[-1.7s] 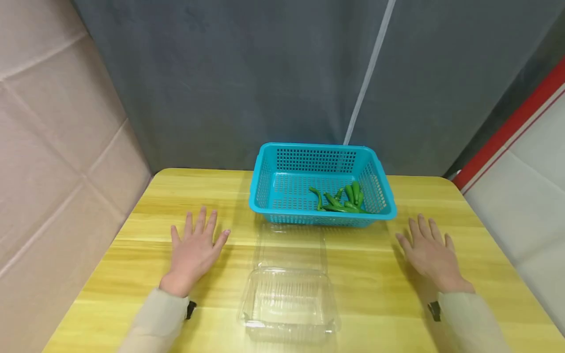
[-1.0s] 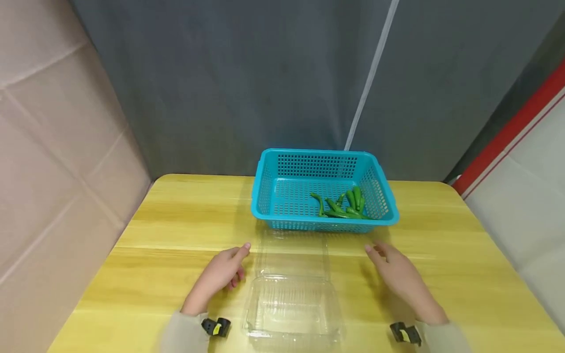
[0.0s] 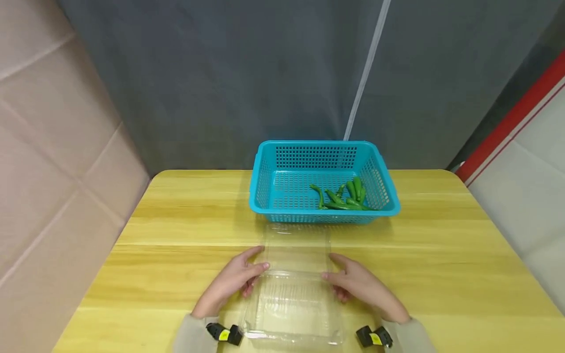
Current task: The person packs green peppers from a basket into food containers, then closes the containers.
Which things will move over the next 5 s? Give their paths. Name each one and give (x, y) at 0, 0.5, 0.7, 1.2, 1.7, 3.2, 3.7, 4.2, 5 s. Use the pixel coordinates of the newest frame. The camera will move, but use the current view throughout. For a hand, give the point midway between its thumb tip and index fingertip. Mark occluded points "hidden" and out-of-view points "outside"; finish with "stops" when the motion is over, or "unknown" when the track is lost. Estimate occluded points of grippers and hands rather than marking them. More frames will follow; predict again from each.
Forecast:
clear plastic clamshell container: (295, 282) (295, 285) (295, 285) (295, 284) (293, 274) (290, 250) (288, 246) stops
left hand: (264, 258) (265, 262) (267, 268) (268, 274) (266, 263) (265, 240) (262, 233) stops
right hand: (328, 266) (324, 268) (324, 272) (323, 276) (320, 266) (315, 241) (313, 236) stops

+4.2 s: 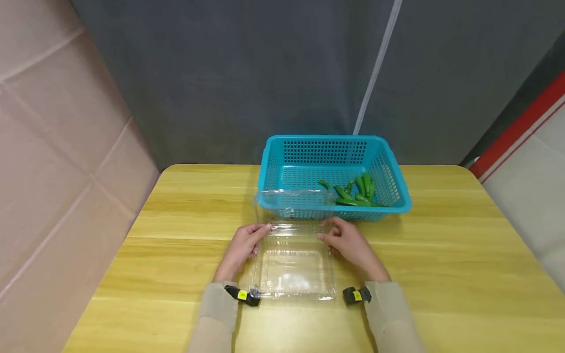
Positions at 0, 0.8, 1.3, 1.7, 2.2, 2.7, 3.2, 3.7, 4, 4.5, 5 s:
right hand: (320, 232) (318, 231) (334, 230) (349, 218) (367, 197) (362, 190) (360, 194) (358, 194) (357, 194) (356, 197) (360, 203)

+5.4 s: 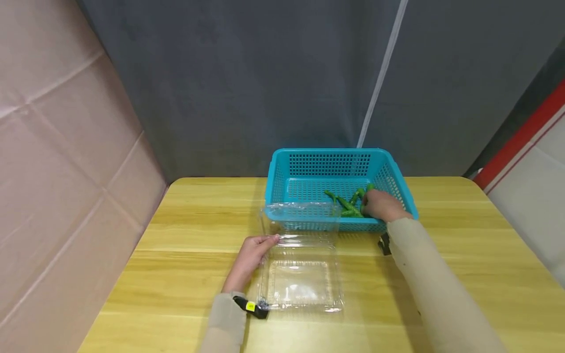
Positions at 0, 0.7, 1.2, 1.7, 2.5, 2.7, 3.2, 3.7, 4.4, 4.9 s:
thick green pepper: hidden (368, 193) (365, 194) (365, 187) (363, 199) (362, 203) (365, 228) (359, 235) (340, 239) (324, 255)
right hand: (365, 208) (364, 197) (362, 193) (358, 186) (358, 194) (358, 198) (361, 212) (354, 221) (333, 239) (316, 256)

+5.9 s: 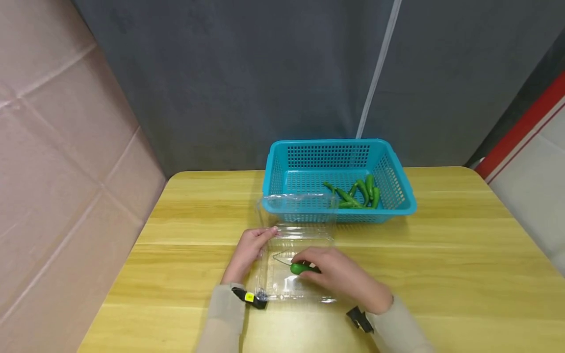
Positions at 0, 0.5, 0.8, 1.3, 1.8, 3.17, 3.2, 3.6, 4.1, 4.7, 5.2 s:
thick green pepper: (305, 270) (299, 273) (297, 278) (296, 283) (297, 284) (297, 286) (297, 286) (297, 287) (297, 286) (305, 286) (305, 286)
right hand: (295, 272) (289, 276) (287, 281) (287, 287) (289, 288) (290, 289) (290, 289) (289, 288) (288, 283) (295, 269) (310, 254)

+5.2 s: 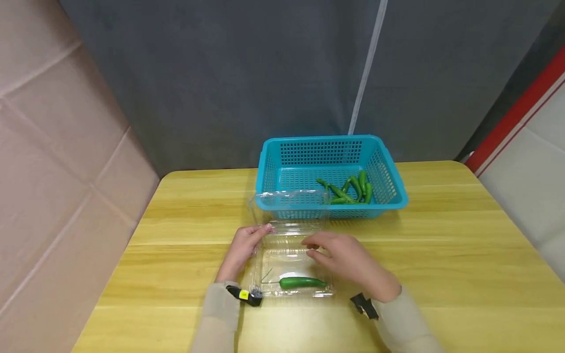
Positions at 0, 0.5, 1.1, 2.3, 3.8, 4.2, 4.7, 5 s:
right hand: (305, 251) (327, 235) (353, 206) (348, 189) (343, 196) stops

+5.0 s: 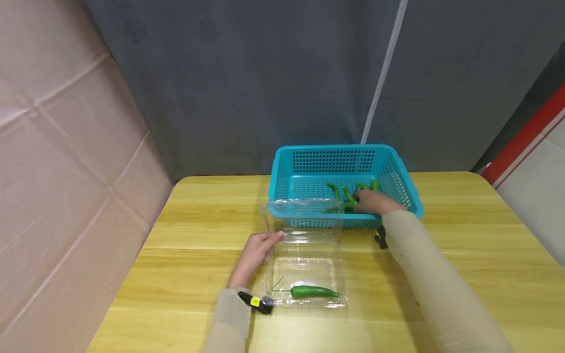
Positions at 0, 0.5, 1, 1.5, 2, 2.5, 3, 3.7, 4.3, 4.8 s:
curved slender green pepper: (348, 206) (351, 193) (351, 189) (354, 189) (353, 187) (352, 181) (356, 179) (366, 181) (372, 179) (379, 190)
right hand: (355, 203) (356, 192) (356, 187) (357, 189) (356, 191) (356, 189) (360, 182) (372, 181) (379, 181) (387, 193)

